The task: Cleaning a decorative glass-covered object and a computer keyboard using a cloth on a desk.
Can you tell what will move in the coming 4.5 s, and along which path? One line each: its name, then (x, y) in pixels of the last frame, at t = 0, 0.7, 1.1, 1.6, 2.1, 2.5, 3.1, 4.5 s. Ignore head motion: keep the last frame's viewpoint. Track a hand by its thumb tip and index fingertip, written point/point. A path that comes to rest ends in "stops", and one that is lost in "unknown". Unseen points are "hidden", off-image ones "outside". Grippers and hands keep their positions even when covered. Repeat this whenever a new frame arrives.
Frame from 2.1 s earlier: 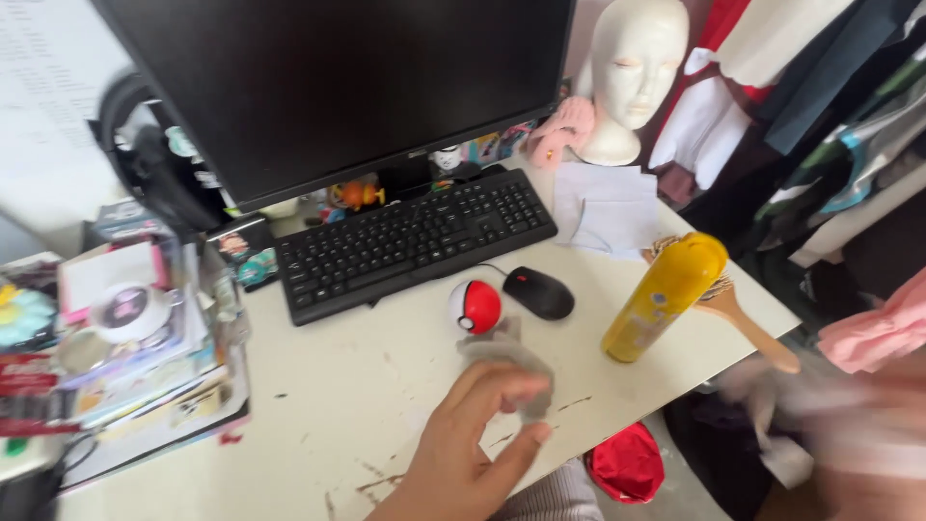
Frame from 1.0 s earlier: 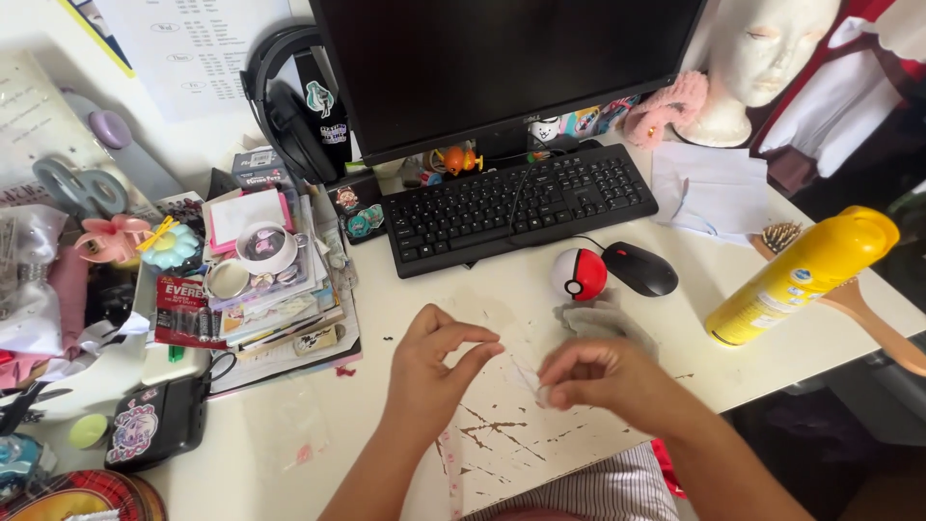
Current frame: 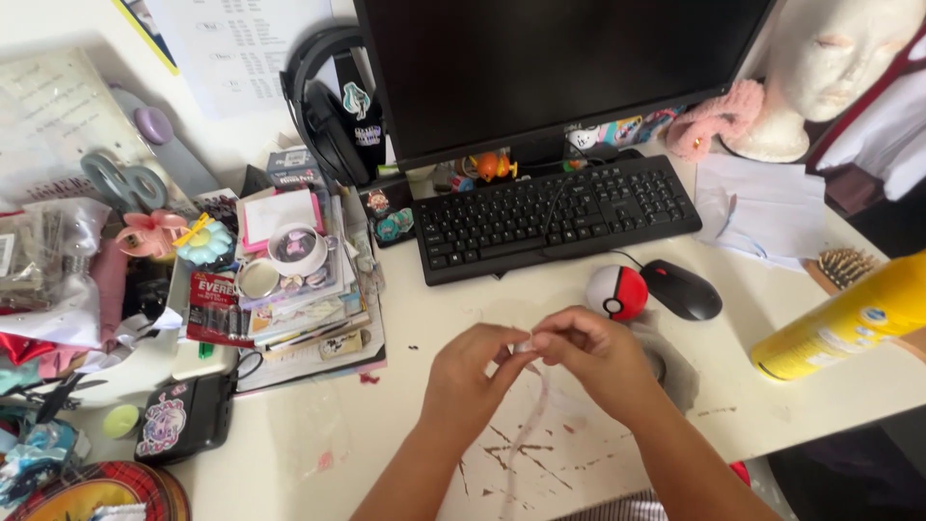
white and pink measuring tape: (525, 347) (487, 330) (489, 332) (487, 329) (488, 330) (492, 334) (490, 328) (489, 326)
left hand: (530, 353)/(523, 339) (488, 339)/(483, 319) (485, 341)/(487, 320) (483, 338)/(483, 315) (487, 338)/(482, 314) (485, 340)/(484, 324) (490, 342)/(485, 318) (487, 340)/(481, 312)
right hand: (536, 343)/(535, 339) (499, 336)/(496, 323) (497, 336)/(494, 323) (499, 334)/(494, 319) (501, 336)/(496, 324) (497, 345)/(492, 322) (502, 334)/(495, 323) (501, 332)/(496, 320)

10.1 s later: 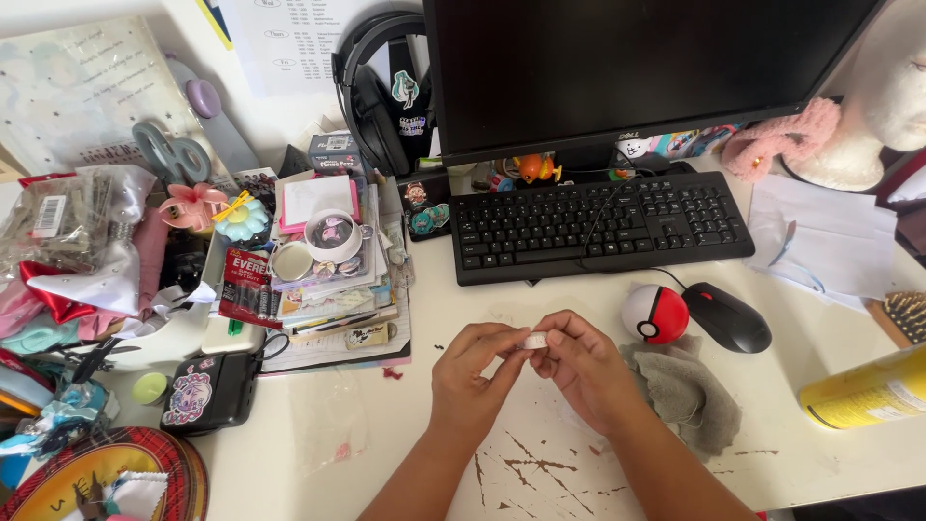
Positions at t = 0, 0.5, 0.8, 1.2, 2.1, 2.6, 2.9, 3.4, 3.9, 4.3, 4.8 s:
white and pink measuring tape: (534, 340) (530, 343) (532, 342) (530, 346) (524, 345) (521, 346) (456, 379) (315, 450) (184, 513) (176, 491) (175, 486)
round red plaid and yellow tin lid: (110, 486) (110, 486) (110, 486) (110, 486) (110, 486) (110, 486) (110, 486) (110, 486) (127, 500) outside (85, 516)
left hand: (526, 352)/(528, 332) (528, 354)/(530, 333) (526, 352)/(529, 332) (526, 354)/(532, 333) (524, 351)/(518, 314) (517, 350)/(523, 323) (500, 361)/(516, 347) (251, 493)/(182, 470) outside outside outside
right hand: (549, 333)/(539, 331) (546, 334)/(537, 338) (547, 333)/(540, 332) (545, 331)/(522, 335) (532, 341)/(520, 333) (528, 340)/(517, 331) (511, 353)/(499, 343) (313, 448)/(319, 414) outside/(185, 479) (143, 517)/(174, 475) (145, 505)/(177, 468)

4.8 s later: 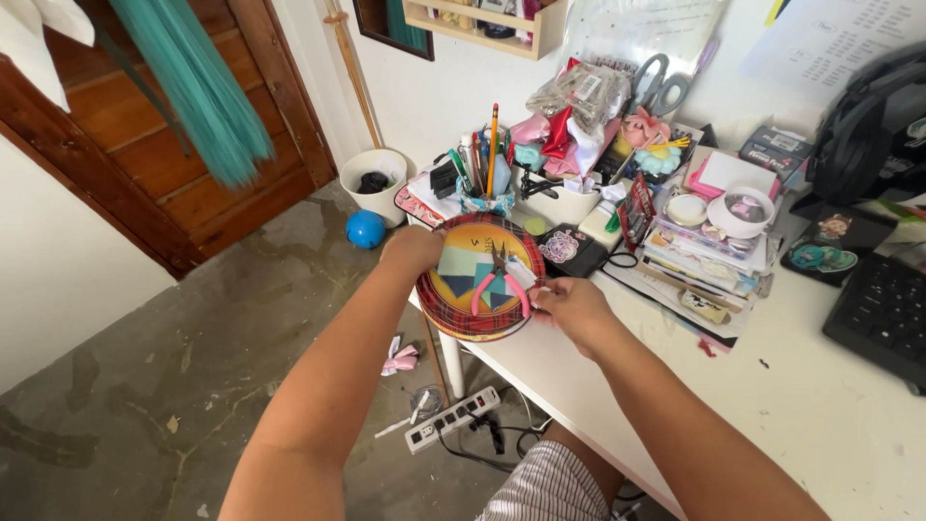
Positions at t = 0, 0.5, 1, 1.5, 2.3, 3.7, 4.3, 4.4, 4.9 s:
white and pink measuring tape: (538, 294) (531, 296) (502, 308) hidden hidden hidden hidden hidden hidden
round red plaid and yellow tin lid: (480, 271) (469, 263) (449, 264) (466, 276) (476, 279) (478, 285) (509, 270) stops
left hand: (447, 232)/(420, 244) (439, 222)/(426, 239) (422, 222)/(410, 238) (418, 231)/(410, 241) (461, 246)/(441, 228) (447, 250)/(440, 232) (794, 359)/(798, 349) (854, 389)/(852, 379) outside
right hand: (528, 289)/(537, 285) (525, 286)/(534, 276) (499, 316)/(515, 301) (522, 282)/(533, 264) (527, 274)/(529, 249) (551, 268)/(556, 266) outside outside outside

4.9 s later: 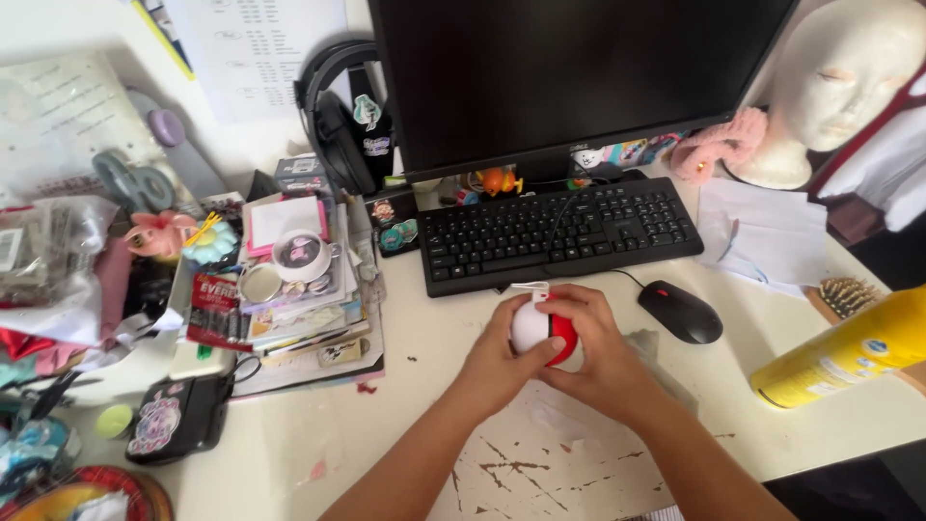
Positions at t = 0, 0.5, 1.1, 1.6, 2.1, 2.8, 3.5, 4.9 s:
red and white Poke Ball: (544, 333) (471, 344) (382, 331) (208, 254) (210, 268) stops
gray-green cleaning cloth: (658, 368) (658, 368) (658, 368) (658, 368) (658, 368) (658, 368) (646, 356) (527, 257)
left hand: (561, 340)/(536, 297) (494, 375)/(453, 309) (366, 334)/(349, 315) (212, 321)/(173, 307) (229, 324)/(190, 304) (337, 335)/(333, 315) (521, 315)/(518, 300) (677, 197)/(669, 178)
right hand: (536, 374)/(539, 307) (489, 359)/(484, 297) (379, 382)/(374, 294) (210, 284)/(192, 218) (201, 290)/(191, 244) (560, 331)/(552, 303) (668, 364)/(655, 338) (566, 298)/(554, 284)

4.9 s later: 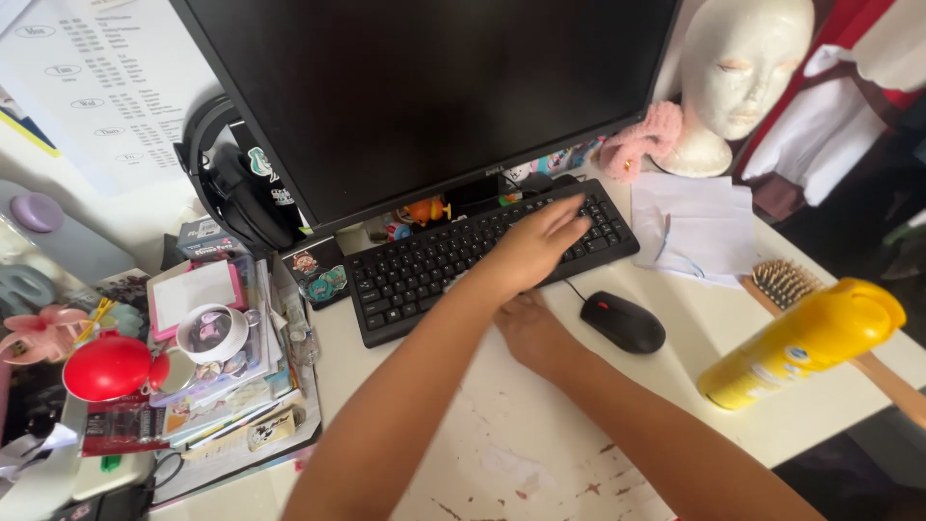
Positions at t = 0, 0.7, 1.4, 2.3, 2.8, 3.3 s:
gray-green cleaning cloth: (463, 284) (544, 275) (487, 317) (509, 360) (592, 222) (407, 242)
left hand: (583, 220)/(578, 196) (493, 308)/(490, 290) (450, 285)/(451, 291) (515, 324)/(513, 319) (360, 276)/(348, 289) (343, 269)/(350, 282)
right hand: (508, 321)/(495, 308) (573, 269)/(556, 255) (542, 320)/(526, 316) (527, 331)/(522, 309) (584, 222)/(615, 216) (413, 260)/(398, 248)

